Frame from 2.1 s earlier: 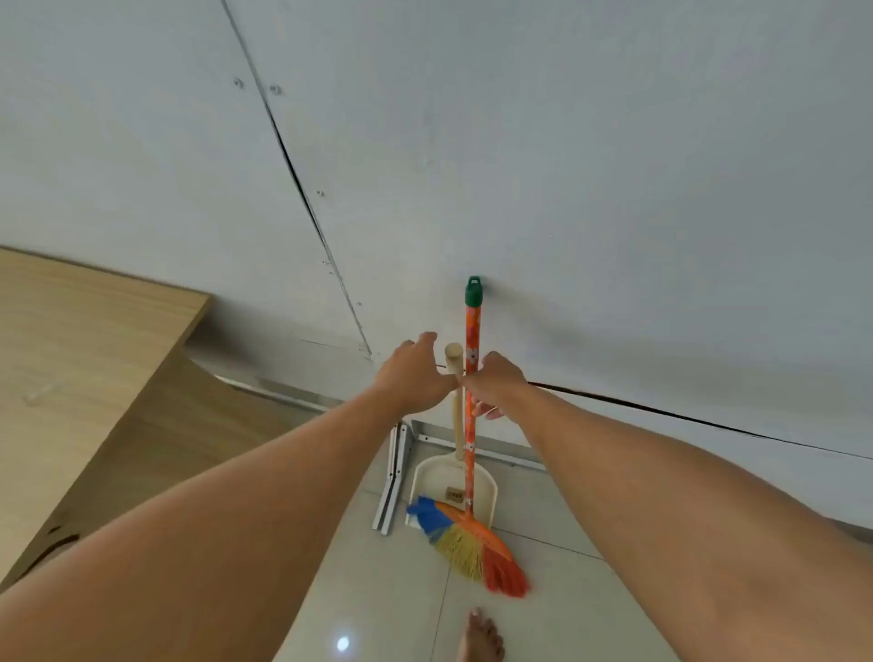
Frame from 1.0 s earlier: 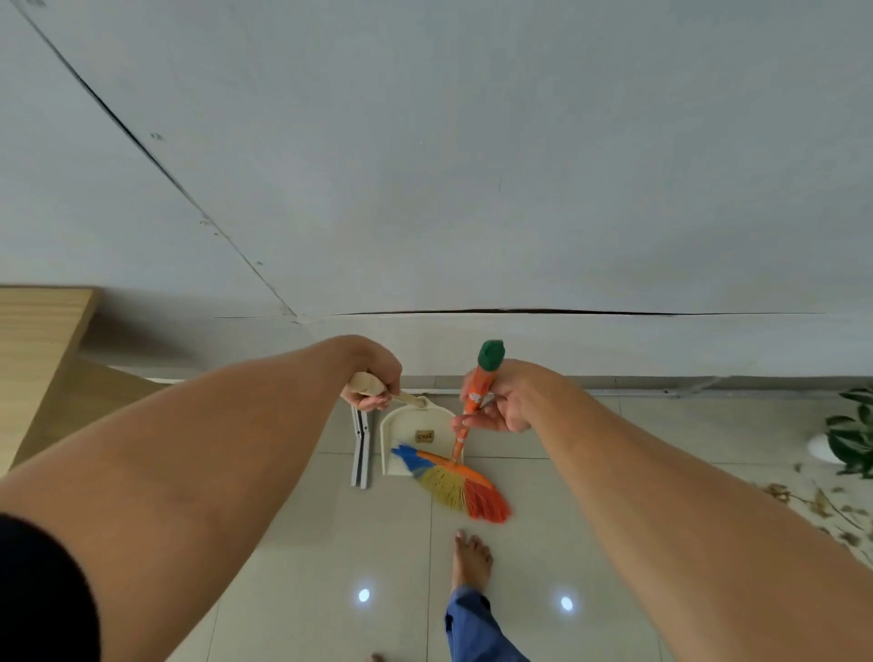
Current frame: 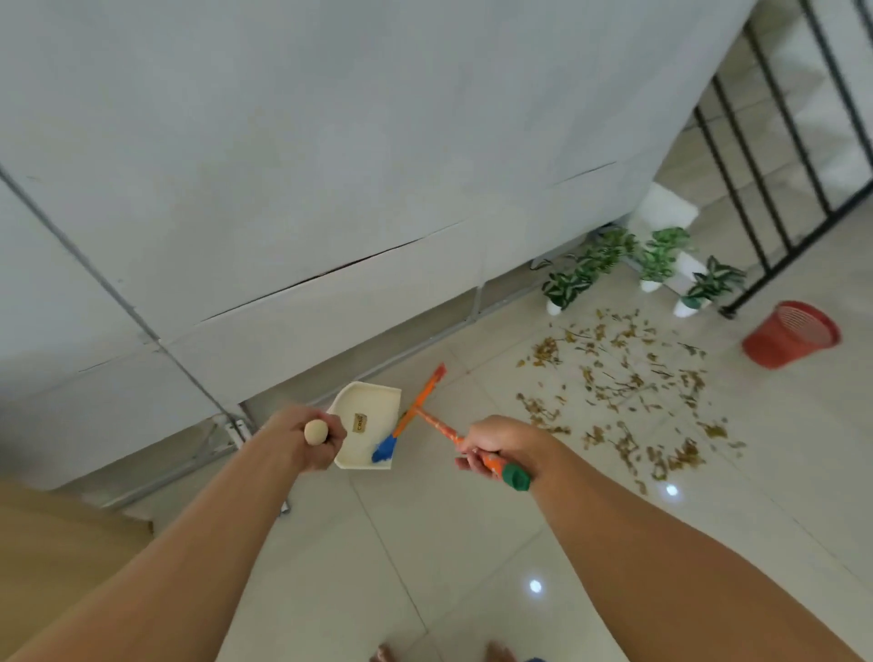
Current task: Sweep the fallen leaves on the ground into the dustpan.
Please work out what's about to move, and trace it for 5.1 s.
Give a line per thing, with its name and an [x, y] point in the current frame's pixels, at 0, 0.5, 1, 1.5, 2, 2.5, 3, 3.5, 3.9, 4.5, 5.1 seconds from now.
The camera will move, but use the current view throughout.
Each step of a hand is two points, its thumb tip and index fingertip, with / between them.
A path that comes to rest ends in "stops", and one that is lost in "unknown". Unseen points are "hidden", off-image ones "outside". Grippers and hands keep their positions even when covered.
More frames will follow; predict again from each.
orange broom with multicolored bristles: [439, 427] [638, 458] [714, 438] [664, 390] [716, 373] [749, 357] [771, 357] [702, 322] [689, 315] [660, 314] [670, 326]
cream long-handled dustpan: [363, 423] [540, 434] [617, 423] [583, 385] [605, 368] [644, 362] [661, 371] [651, 340] [604, 322] [573, 317] [564, 322]
pile of dry fallen leaves: [628, 389] [628, 389] [628, 389] [628, 389] [761, 322] [794, 315] [808, 313] [779, 309] [749, 294] [722, 295] [723, 303]
left hand: [334, 423]/[329, 416] [515, 429]/[515, 426] [597, 426]/[603, 426] [587, 385]/[594, 382] [616, 363]/[621, 359] [647, 354]/[652, 346] [669, 350]/[661, 348] [681, 338]/[670, 321] [615, 311]/[613, 304] [584, 311]/[589, 301] [587, 320]/[586, 309]
right hand: [467, 454]/[465, 448] [671, 499]/[663, 493] [748, 475]/[736, 470] [708, 413]/[694, 417] [751, 378]/[746, 382] [765, 359]/[769, 363] [795, 358]/[791, 362] [724, 329]/[723, 333] [725, 322]/[718, 329] [689, 326]/[686, 323] [705, 339]/[699, 341]

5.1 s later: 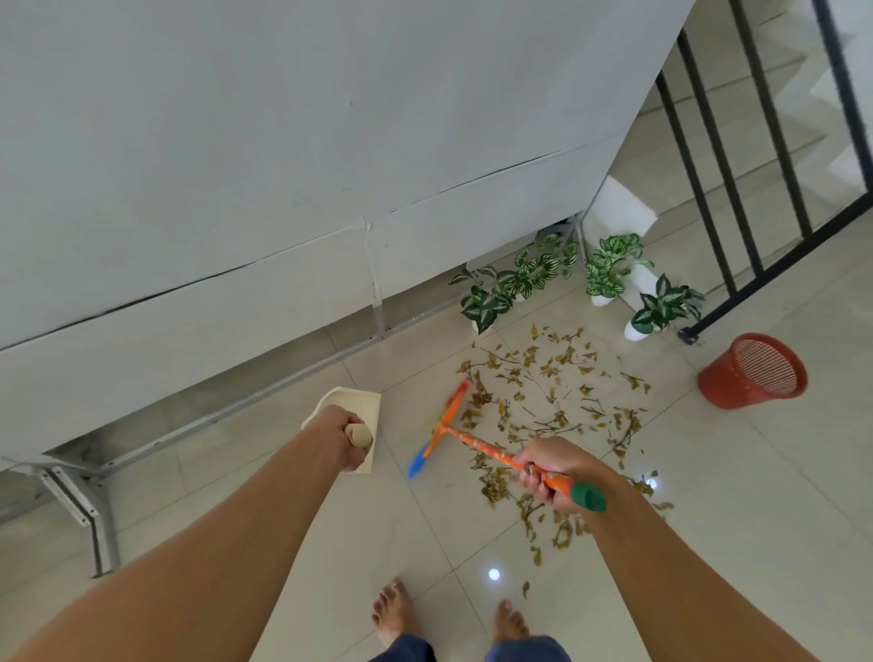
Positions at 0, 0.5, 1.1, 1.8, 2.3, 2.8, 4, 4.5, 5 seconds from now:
orange broom with multicolored bristles: [479, 445] [523, 442] [543, 388] [575, 380] [592, 381] [564, 401] outside outside outside
cream long-handled dustpan: [349, 420] [398, 425] [461, 416] [466, 399] [471, 402] [488, 432] outside outside outside
pile of dry fallen leaves: [557, 416] [600, 416] [630, 419] [633, 403] [636, 406] [663, 428] [749, 639] outside outside
left hand: [357, 433]/[355, 418] [399, 442]/[394, 430] [457, 425]/[458, 423] [457, 408]/[454, 404] [459, 408]/[453, 402] [470, 428]/[469, 424] outside unknown
right hand: [520, 471]/[511, 473] [552, 463]/[546, 466] [564, 396]/[566, 397] [596, 395]/[589, 390] [609, 388]/[604, 387] [598, 413]/[583, 413] outside outside outside

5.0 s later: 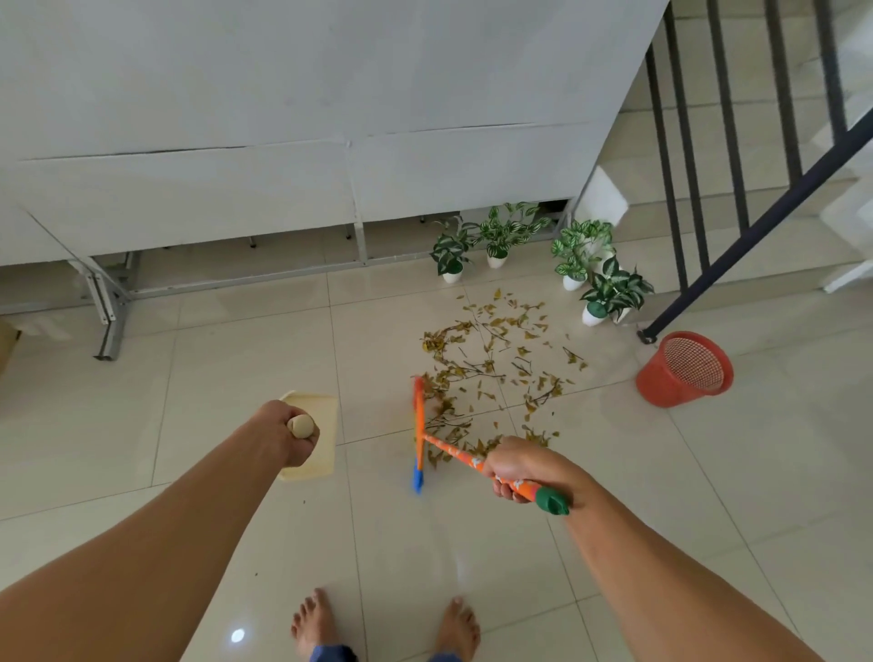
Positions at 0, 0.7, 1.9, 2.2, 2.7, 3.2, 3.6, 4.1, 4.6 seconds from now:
orange broom with multicolored bristles: [457, 453] [472, 422] [414, 349] [380, 322] [393, 302] [420, 293] [453, 279] [479, 263] [479, 258]
cream long-handled dustpan: [314, 435] [372, 413] [314, 339] [294, 304] [292, 298] [320, 279] [371, 260] [415, 253] [416, 242]
pile of dry fallen leaves: [494, 375] [529, 363] [439, 308] [435, 302] [436, 292] [461, 281] [491, 283] [520, 280] [511, 284]
left hand: [295, 413]/[292, 408] [354, 400]/[353, 390] [304, 361]/[332, 364] [285, 292]/[284, 287] [281, 290]/[280, 282] [304, 273]/[303, 264] [349, 256]/[350, 246] [394, 241]/[395, 231] [401, 230]/[402, 222]
right hand: [490, 470]/[487, 474] [510, 438]/[506, 435] [442, 355]/[443, 359] [413, 330]/[412, 337] [420, 316]/[415, 321] [444, 305]/[437, 306] [469, 289]/[458, 288] [499, 278]/[492, 279] [502, 269]/[494, 272]

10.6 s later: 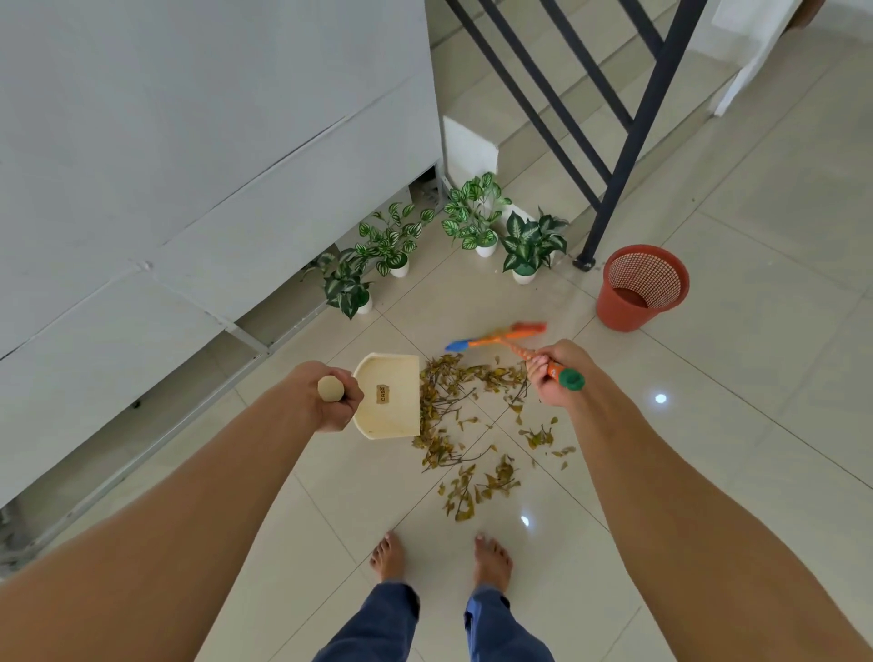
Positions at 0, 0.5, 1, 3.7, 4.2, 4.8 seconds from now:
orange broom with multicolored bristles: hidden [589, 374] [572, 445] [480, 573] [455, 536] [393, 530]
cream long-handled dustpan: hidden hidden [399, 428] [296, 512] hidden hidden
pile of dry fallen leaves: hidden [483, 437] [475, 449] [382, 483] [367, 482] [343, 501]

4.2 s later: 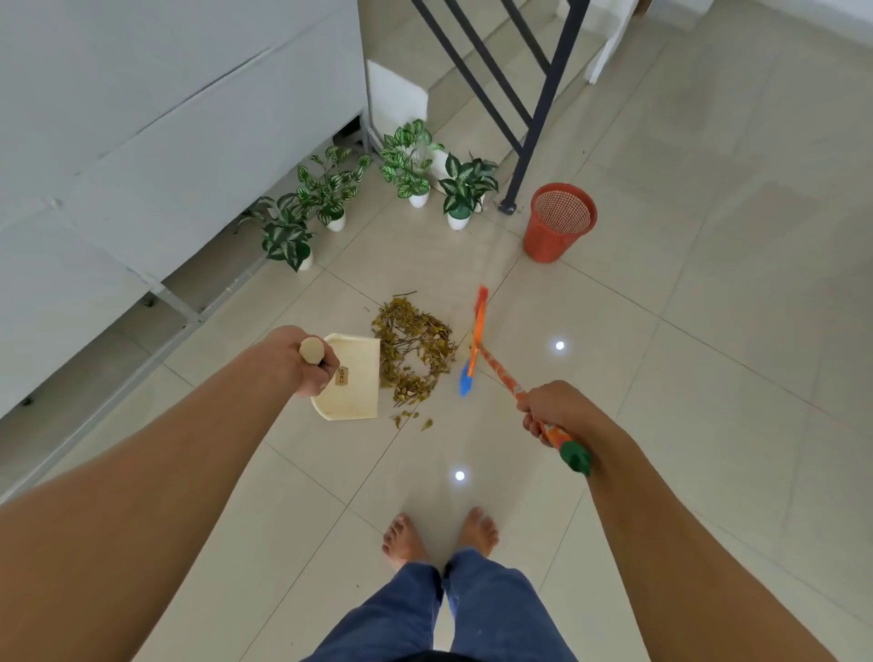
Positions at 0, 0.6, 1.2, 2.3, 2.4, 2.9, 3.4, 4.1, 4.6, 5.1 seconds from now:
orange broom with multicolored bristles: [501, 373] [463, 361] [506, 368] [392, 259] [398, 263] [420, 259] [492, 237] [485, 268] [473, 316] [479, 338]
pile of dry fallen leaves: [412, 349] [412, 348] [461, 324] [428, 303] [421, 301] [408, 296] [436, 279] [451, 289] [436, 319] [421, 339]
right hand: [526, 410]/[521, 416] [514, 397]/[505, 397] [549, 377]/[552, 382] [410, 259]/[403, 261] [414, 261]/[406, 263] [437, 254]/[430, 254] [535, 249]/[533, 254] [546, 286]/[528, 286] [538, 332]/[515, 328] [518, 362]/[515, 363]

